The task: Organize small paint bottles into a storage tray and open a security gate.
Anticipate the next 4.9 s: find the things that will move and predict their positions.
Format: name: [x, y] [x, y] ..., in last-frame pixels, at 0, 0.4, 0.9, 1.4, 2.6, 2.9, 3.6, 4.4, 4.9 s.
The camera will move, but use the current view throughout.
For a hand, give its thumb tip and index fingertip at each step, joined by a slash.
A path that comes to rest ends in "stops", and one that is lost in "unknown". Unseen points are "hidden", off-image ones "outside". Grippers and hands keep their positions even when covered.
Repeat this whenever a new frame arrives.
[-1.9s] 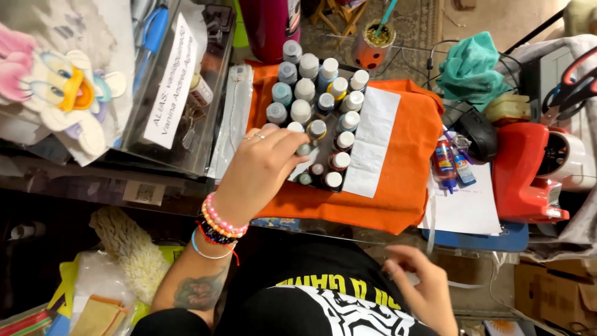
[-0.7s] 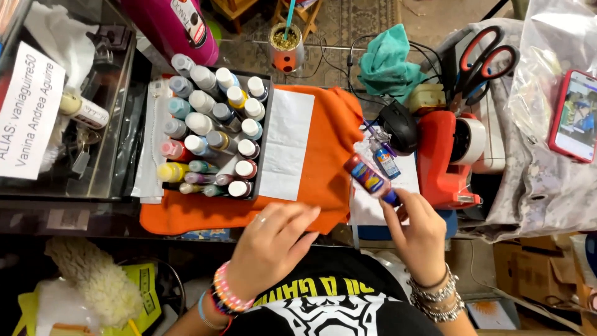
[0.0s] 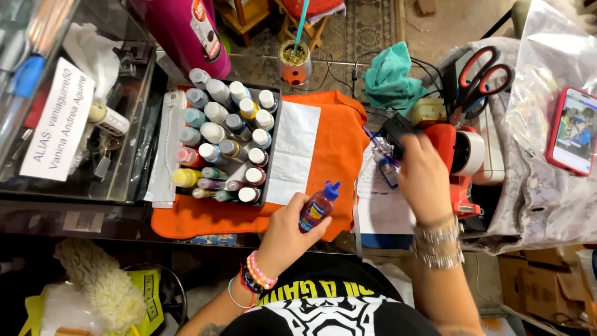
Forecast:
red glitter glue bottle: [315, 212] [286, 232] [299, 236] [311, 240] [302, 255] [298, 258] [287, 254] [289, 231] [300, 240]
teal cloth: [393, 79] [387, 67] [318, 194] [347, 216] [342, 235] [342, 237] [337, 249] [334, 230] [342, 234]
blue nozzle cap: [331, 191] [317, 210] hidden hidden [326, 246] [330, 252] [320, 246] [329, 224] [334, 234]
left hand: [331, 223]/[317, 210] [314, 239]/[299, 221] [326, 230]/[313, 206] [330, 249]/[323, 223] [330, 265]/[321, 242] [329, 274]/[321, 257] [314, 262]/[309, 220] [300, 232]/[310, 208] [317, 251]/[322, 216]
right hand: [406, 156]/[404, 140] [405, 85]/[399, 77] [330, 204]/[341, 185] [384, 203]/[374, 190] [334, 240]/[339, 231] [347, 240]/[345, 233] [335, 251]/[327, 215] [332, 233]/[334, 211] [334, 243]/[341, 217]

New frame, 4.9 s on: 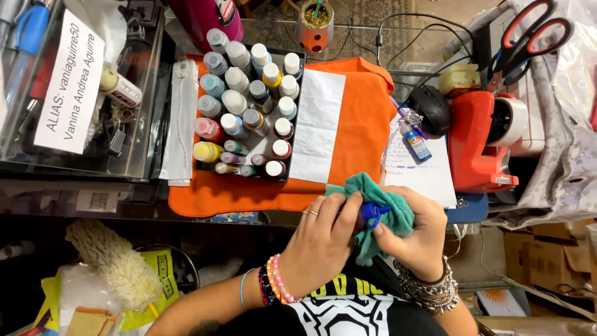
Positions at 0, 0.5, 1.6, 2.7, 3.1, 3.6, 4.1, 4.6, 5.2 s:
red glitter glue bottle: [354, 219] [349, 224] [358, 237] [367, 225] [355, 225] [391, 219] [333, 209] [320, 189] [341, 224]
teal cloth: [381, 213] [384, 218] [400, 233] [404, 223] [411, 221] [434, 213] outside [412, 51] [412, 51]
blue nozzle cap: [371, 213] [369, 214] [381, 236] [396, 227] [380, 227] [417, 223] [349, 195] [328, 182] [331, 204]
left hand: [352, 231]/[359, 195] [354, 242]/[346, 202] [366, 258]/[359, 214] [372, 247]/[380, 172] [373, 247]/[377, 188] [402, 225]/[410, 200] [352, 230]/[348, 195] [330, 201]/[342, 167] [327, 195]/[340, 188]
right hand: [374, 223]/[377, 196] [393, 233]/[383, 197] [407, 239]/[396, 218] [426, 211]/[400, 179] [407, 243]/[413, 213] [449, 214]/[452, 199] outside [358, 183]/[348, 143] [343, 225]/[330, 201]

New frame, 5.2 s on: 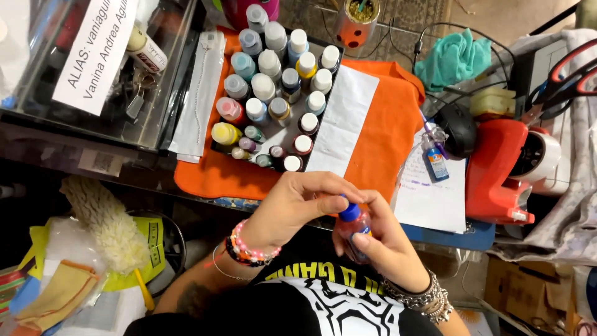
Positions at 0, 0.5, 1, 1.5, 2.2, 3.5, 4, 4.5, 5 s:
red glitter glue bottle: [355, 233] [355, 231] [368, 256] [386, 268] [403, 265] [352, 264] [336, 225] stops
blue nozzle cap: [349, 212] [342, 213] [348, 236] [371, 253] [407, 280] [350, 277] [332, 218] [327, 213] [325, 212]
left hand: [348, 202]/[361, 196] [341, 200]/[346, 202] [347, 231]/[340, 228] [367, 245]/[363, 241] [393, 281]/[395, 274] [327, 272]/[336, 266] [338, 238]/[330, 223] [335, 237]/[323, 221] [334, 236]/[319, 222]
right hand: [357, 234]/[345, 206] [343, 239]/[345, 212] [351, 264]/[349, 237] [369, 280]/[362, 251] [393, 266]/[382, 240] [343, 265]/[337, 240] [325, 238]/[331, 226] [323, 241]/[333, 233] [322, 241]/[333, 233]

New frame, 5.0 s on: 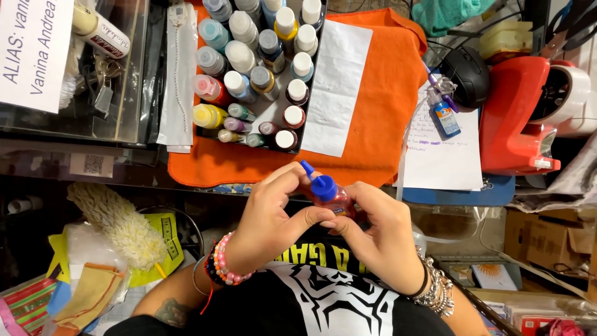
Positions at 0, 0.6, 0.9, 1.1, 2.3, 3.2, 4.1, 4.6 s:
red glitter glue bottle: [336, 203] [364, 228] [383, 208] [376, 203] [361, 195] [393, 201] [366, 212] [373, 208]
blue nozzle cap: [323, 187] [355, 209] [380, 203] [372, 204] [349, 187] [363, 191] [346, 202] [350, 195]
left hand: [335, 211]/[318, 198] [353, 217]/[371, 192] [395, 214]/[396, 190] [408, 220]/[402, 177] [354, 194]/[362, 184] [360, 180]/[374, 181] [349, 217]/[351, 190] [363, 207]/[354, 193]
right hand: [324, 218]/[335, 208] [353, 237]/[340, 211] [365, 213]/[368, 190] [366, 215]/[365, 187] [348, 201]/[359, 175] [370, 207]/[396, 183] [359, 228]/[364, 181] [373, 215]/[385, 199]

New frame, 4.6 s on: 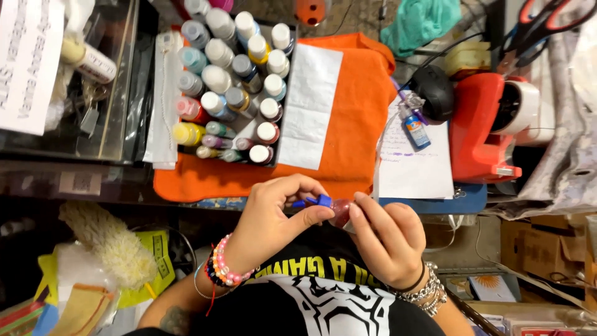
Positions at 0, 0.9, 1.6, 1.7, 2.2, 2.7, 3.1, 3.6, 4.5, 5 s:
red glitter glue bottle: [343, 214] [358, 280] [316, 261] [313, 253] [304, 212] [279, 218] [277, 227] [283, 233] [314, 246] [312, 249]
blue nozzle cap: [322, 202] [343, 241] [300, 224] [294, 213] [282, 190] [256, 199] [264, 211] [273, 215] [298, 228] [297, 229]
left hand: [333, 212]/[326, 200] [349, 255]/[354, 242] [306, 236]/[312, 226] [300, 225]/[306, 213] [294, 199]/[291, 190] [270, 211]/[266, 199] [262, 202]/[270, 201] [277, 202]/[276, 200] [296, 222]/[289, 222] [294, 225]/[288, 225]
right hand: [345, 220]/[355, 205] outside outside outside [302, 224]/[316, 206] [271, 228]/[283, 202] [266, 226]/[286, 194] [278, 226]/[284, 199] [307, 244]/[304, 212] [306, 249]/[299, 213]

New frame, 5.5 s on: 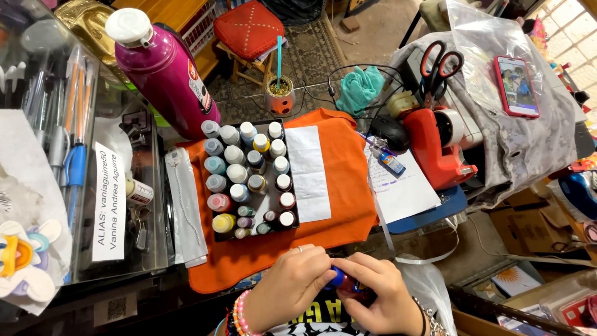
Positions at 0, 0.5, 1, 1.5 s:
red glitter glue bottle: [353, 287] [350, 254] [265, 202] [266, 210]
blue nozzle cap: [335, 277] [339, 240] [265, 195] [262, 205]
left hand: [334, 272]/[320, 280] [297, 265]/[295, 269] [232, 283]/[230, 305] [237, 275]/[235, 294]
right hand: [347, 291]/[332, 262] [335, 262]/[335, 235] [243, 223]/[248, 188] [253, 216]/[261, 199]

